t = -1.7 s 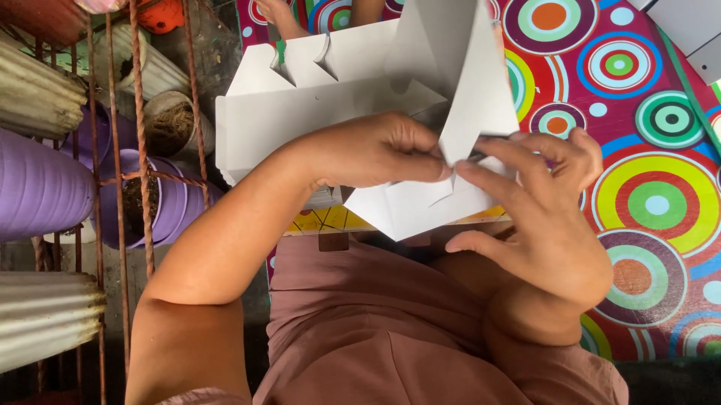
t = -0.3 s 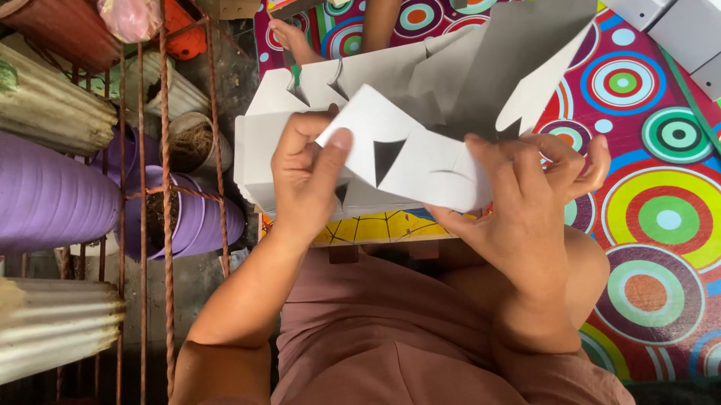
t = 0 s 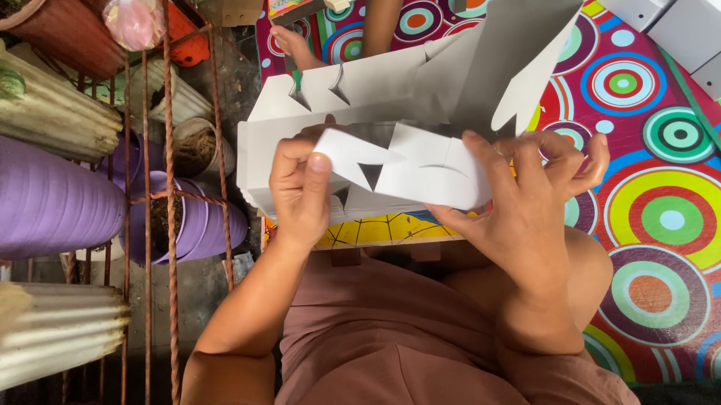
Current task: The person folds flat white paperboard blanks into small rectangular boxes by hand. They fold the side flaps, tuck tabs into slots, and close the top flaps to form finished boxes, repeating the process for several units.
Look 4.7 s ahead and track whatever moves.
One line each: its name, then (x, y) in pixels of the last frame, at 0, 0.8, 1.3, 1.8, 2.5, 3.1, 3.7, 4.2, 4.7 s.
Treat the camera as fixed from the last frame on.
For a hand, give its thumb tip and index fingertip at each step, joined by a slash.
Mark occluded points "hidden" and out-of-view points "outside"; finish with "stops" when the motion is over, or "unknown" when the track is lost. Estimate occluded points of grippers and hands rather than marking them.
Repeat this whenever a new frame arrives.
white paperboard box: (456, 126) (440, 139) (453, 140) (454, 126) (413, 129) (405, 137) (404, 138) (377, 178) (405, 208)
left hand: (320, 159)/(322, 159) (400, 154)/(404, 160) (426, 172)/(429, 171) (333, 173)/(416, 145) (333, 179)/(385, 148) (337, 164)/(389, 151) (351, 173)/(410, 161) (355, 210)/(395, 176) (394, 270)/(356, 192)
right hand: (423, 190)/(469, 139) (419, 215)/(463, 177) (485, 174)/(479, 186) (493, 174)/(504, 183) (450, 192)/(436, 205) (449, 185)/(450, 169) (436, 198)/(447, 180) (457, 275)/(450, 221) (458, 192)/(445, 195)

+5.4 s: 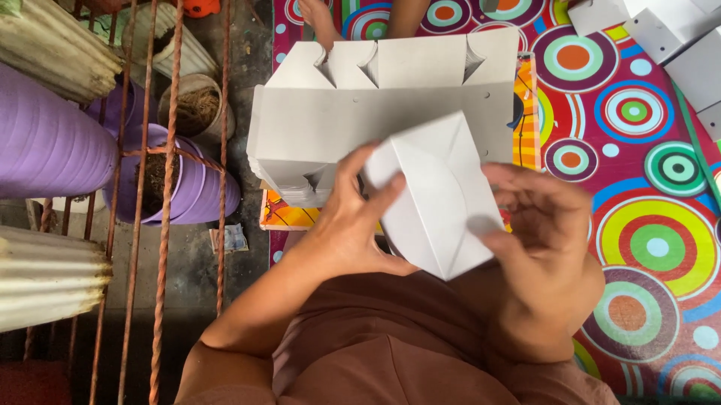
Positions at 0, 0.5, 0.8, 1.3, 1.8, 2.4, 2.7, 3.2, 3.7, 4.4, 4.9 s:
white paperboard box: (434, 194) (449, 166) (442, 155) (446, 145) (444, 245) hidden hidden hidden hidden hidden hidden
white paperboard box: (381, 110) (381, 110) (381, 110) (381, 110) (381, 110) (381, 110) (369, 110) (365, 115) (351, 118) (362, 115) (393, 98)
left hand: (412, 265)/(399, 177) (392, 215)/(373, 154) (425, 223)/(361, 138) (419, 233)/(392, 134) (392, 249)/(406, 131) (394, 201)/(408, 168) (392, 191)/(406, 160) (396, 148)/(381, 161) (403, 171)/(381, 176) (348, 164)/(323, 122) (401, 170)/(402, 144)
right hand: (481, 231)/(527, 186) (459, 226)/(529, 128) (433, 221)/(508, 133) (416, 226)/(483, 129) (492, 247)/(482, 173) (681, 149)/(682, 128) (612, 181)/(597, 154) (511, 185)/(514, 182) (435, 174)/(434, 178) (493, 167)/(522, 169) (454, 174)/(455, 185)

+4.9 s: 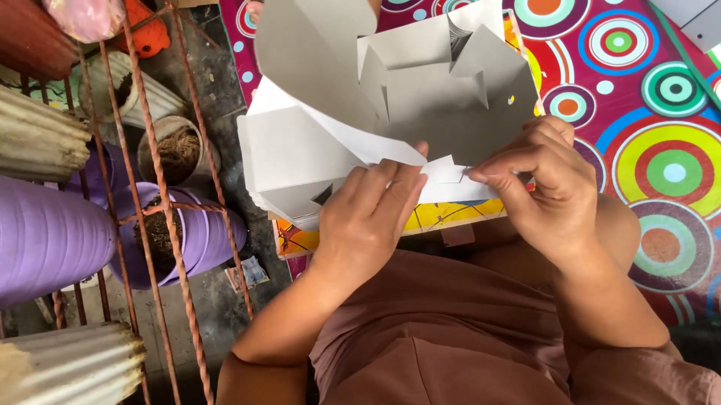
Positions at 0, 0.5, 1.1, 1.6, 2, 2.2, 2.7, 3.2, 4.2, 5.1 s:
white paperboard box: (406, 107) (430, 102) (428, 112) (431, 134) (449, 124) (449, 127) (455, 129) (463, 132) (452, 141) (472, 130)
left hand: (419, 173)/(418, 148) (411, 189)/(407, 170) (458, 247)/(423, 202) (407, 224)/(370, 240) (405, 210)/(360, 225) (408, 210)/(359, 224) (419, 211)/(375, 227) (427, 210)/(386, 227) (359, 243)/(372, 251) (426, 192)/(417, 190)
right hand: (478, 165)/(482, 175) (594, 195)/(625, 131) (515, 289)/(448, 196) (539, 177)/(534, 158) (506, 142)/(519, 140) (497, 151)/(506, 149) (474, 181)/(504, 165) (489, 181)/(510, 171) (495, 175)/(488, 177) (484, 178)/(481, 189)

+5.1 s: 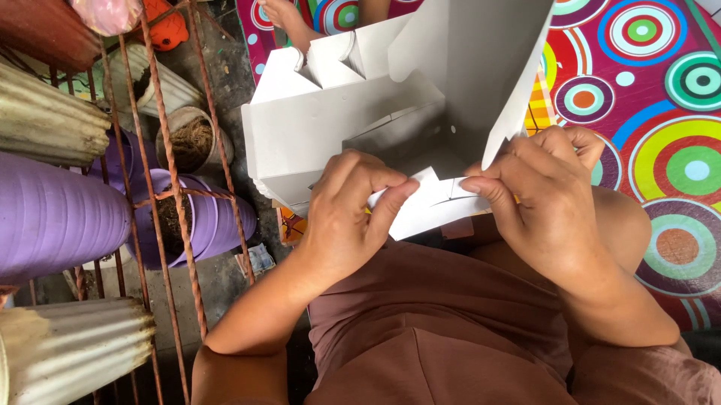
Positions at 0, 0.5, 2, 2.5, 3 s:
white paperboard box: (451, 124) (455, 120) (415, 121) (410, 123) (399, 141)
left hand: (408, 185)/(399, 182) (396, 183)/(378, 135) (353, 180)/(407, 148) (353, 189)/(409, 154) (355, 186)/(410, 145)
right hand: (470, 173)/(469, 183) (490, 169)/(488, 175) (451, 191)/(491, 143) (457, 179)/(522, 153) (449, 202)/(465, 178)

